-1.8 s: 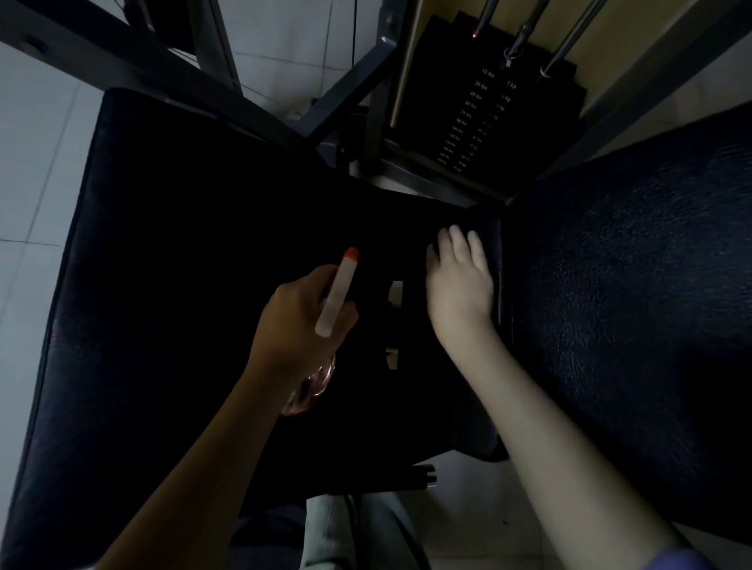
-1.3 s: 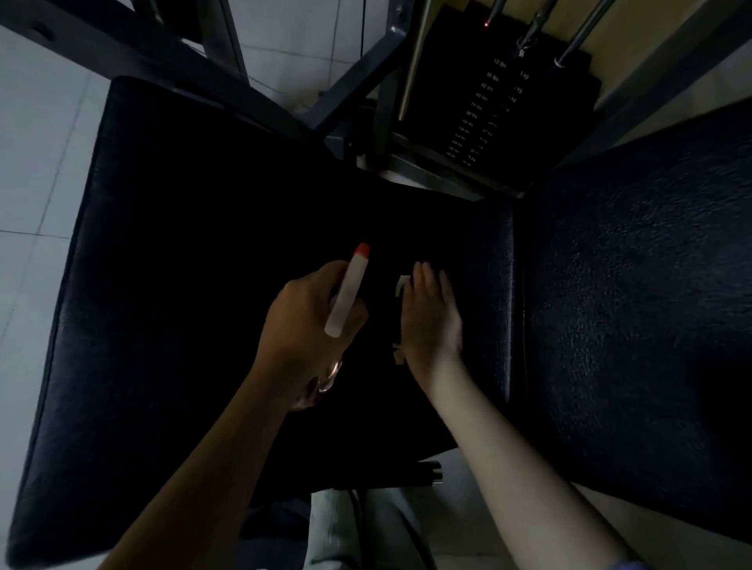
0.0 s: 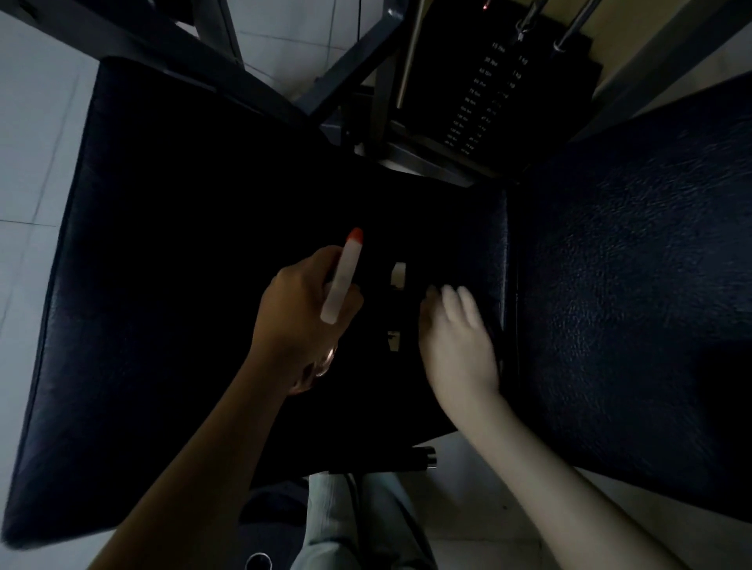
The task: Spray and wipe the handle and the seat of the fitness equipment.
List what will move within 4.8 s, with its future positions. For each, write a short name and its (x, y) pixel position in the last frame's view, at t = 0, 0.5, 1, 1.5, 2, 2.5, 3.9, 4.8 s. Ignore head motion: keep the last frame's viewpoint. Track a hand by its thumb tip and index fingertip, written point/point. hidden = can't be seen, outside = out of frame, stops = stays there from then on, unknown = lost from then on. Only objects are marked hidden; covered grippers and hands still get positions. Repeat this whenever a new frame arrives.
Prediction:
clear pink spray bottle with white head and red nozzle: (322, 333) (322, 336) (317, 339) (318, 340) (319, 343) (322, 348) outside outside
left hand: (357, 283)/(356, 269) (356, 283)/(353, 269) (351, 284)/(347, 269) (351, 284)/(348, 263) (351, 285)/(351, 269) (360, 301)/(352, 271) outside outside
right hand: (439, 325)/(439, 319) (444, 338)/(445, 319) (381, 347)/(384, 308) (386, 405)/(384, 361) (448, 425)/(444, 397) (461, 425)/(447, 405) unknown

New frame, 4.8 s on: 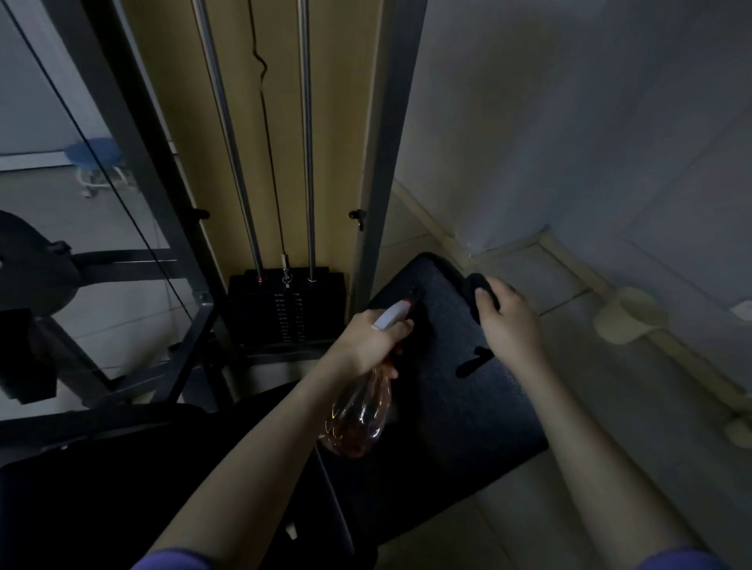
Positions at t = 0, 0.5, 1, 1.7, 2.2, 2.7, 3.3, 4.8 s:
clear pink spray bottle with white head and red nozzle: (365, 388) (393, 453) (416, 510) (363, 486) (331, 487) (295, 495) (297, 472) (265, 476)
small dark wiping cloth: (479, 296) (490, 304) (515, 338) (508, 382) (504, 405) (466, 357) (416, 358) (363, 342)
left hand: (410, 324)/(405, 305) (457, 395)/(466, 382) (478, 473)/(472, 476) (418, 430)/(416, 426) (382, 422)/(382, 421) (347, 425)/(346, 426) (339, 401)/(342, 389) (296, 404)/(302, 391)
right hand: (480, 288)/(469, 282) (491, 294)/(478, 285) (519, 332)/(504, 322) (519, 403)/(508, 366) (491, 431)/(483, 389) (470, 385)/(463, 349) (416, 395)/(404, 355) (362, 359)/(338, 333)

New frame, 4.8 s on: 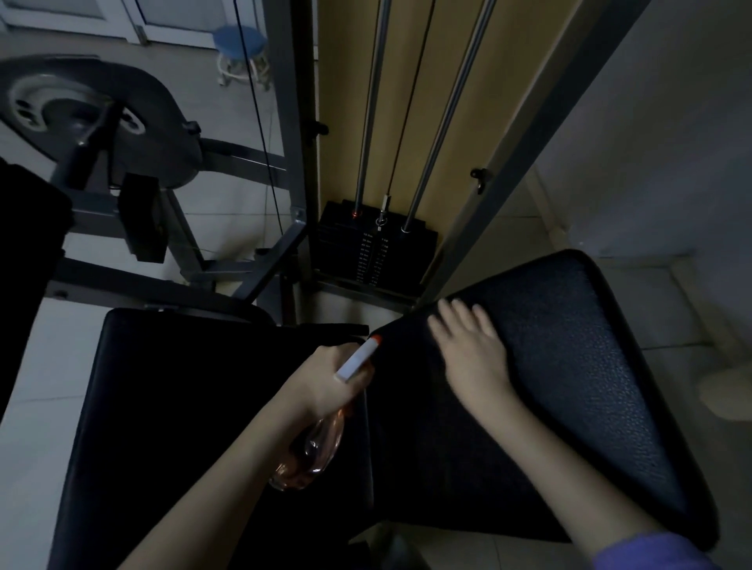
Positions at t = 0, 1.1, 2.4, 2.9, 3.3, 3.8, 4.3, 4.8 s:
clear pink spray bottle with white head and red nozzle: (322, 420) (362, 459) (335, 494) (319, 489) (323, 477) (327, 462) (313, 451) (305, 450)
small dark wiping cloth: (456, 323) (550, 340) (516, 408) (493, 448) (488, 404) (458, 361) (420, 343) (400, 347)
left hand: (371, 363)/(379, 352) (422, 412)/(421, 407) (396, 455)/(406, 450) (381, 440)/(389, 429) (383, 430)/(398, 408) (383, 415)/(394, 387) (364, 401)/(376, 380) (347, 394)/(342, 401)
right hand: (448, 341)/(431, 304) (537, 365)/(517, 325) (503, 439)/(488, 392) (471, 486)/(463, 437) (486, 442)/(475, 399) (456, 395)/(448, 368) (423, 383)/(416, 348) (400, 353)/(385, 324)

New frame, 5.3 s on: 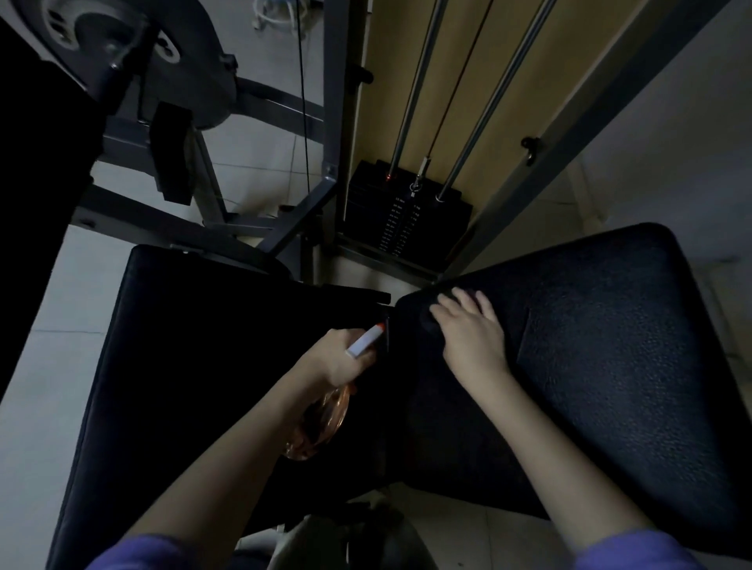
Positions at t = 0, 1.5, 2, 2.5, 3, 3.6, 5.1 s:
clear pink spray bottle with white head and red nozzle: (329, 398) (302, 461) (297, 442) (279, 451) (283, 454) (299, 468) (269, 489)
small dark wiping cloth: (451, 311) (415, 367) (398, 333) (412, 323) (418, 353) (415, 419) (376, 386)
left hand: (374, 348)/(376, 333) (357, 417)/(367, 383) (349, 399)/(343, 393) (327, 406)/(321, 404) (331, 406)/(326, 404) (349, 424)/(344, 422) (304, 439)/(302, 412)
right hand: (451, 323)/(435, 295) (416, 385)/(409, 348) (396, 346)/(386, 315) (398, 337)/(395, 319) (408, 371)/(407, 347) (415, 473)/(406, 437) (373, 387)/(367, 350)

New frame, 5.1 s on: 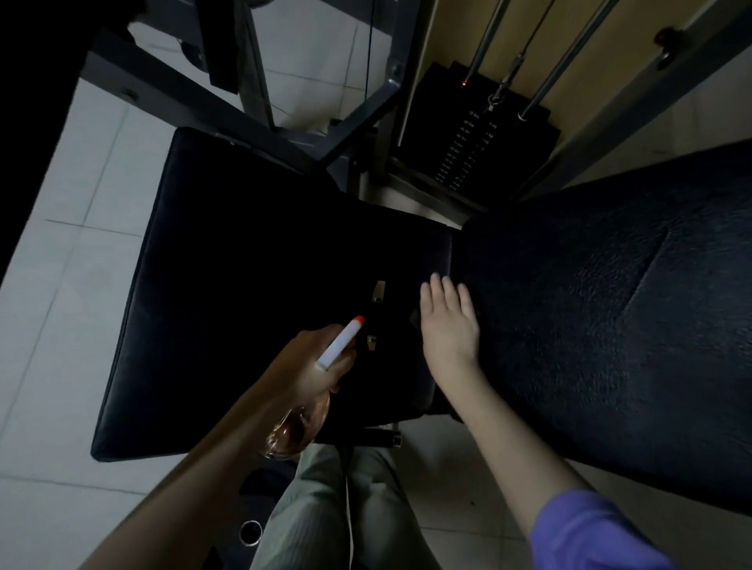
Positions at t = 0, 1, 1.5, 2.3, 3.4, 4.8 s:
clear pink spray bottle with white head and red nozzle: (309, 397) (331, 377) (319, 373) (315, 377) (303, 393) (293, 414)
small dark wiping cloth: (431, 311) (415, 278) (409, 265) (428, 283) hidden hidden
left hand: (349, 353)/(347, 326) (361, 331)/(359, 332) (347, 328)/(347, 331) (344, 329)/(343, 335) (336, 343)/(334, 350) (326, 364)/(325, 368)
right hand: (427, 312)/(426, 271) (422, 259)/(417, 227) (393, 273)/(389, 265) (420, 294)/(418, 266) (402, 321)/(399, 292) (369, 385)/(365, 359)

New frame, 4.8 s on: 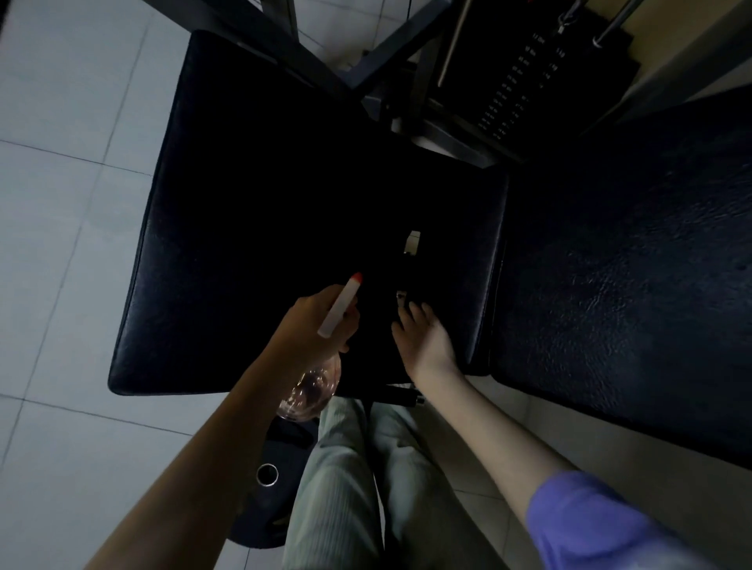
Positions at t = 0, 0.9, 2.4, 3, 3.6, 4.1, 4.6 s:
clear pink spray bottle with white head and red nozzle: (317, 361) (344, 410) outside outside outside outside outside
small dark wiping cloth: hidden (504, 361) outside outside outside outside outside
left hand: (356, 310)/(355, 314) (403, 357)/(392, 346) outside outside (746, 561)/outside (700, 534)/(669, 546) (599, 519)/(586, 529)
right hand: (398, 338)/(394, 311) (489, 392)/(476, 381) unknown

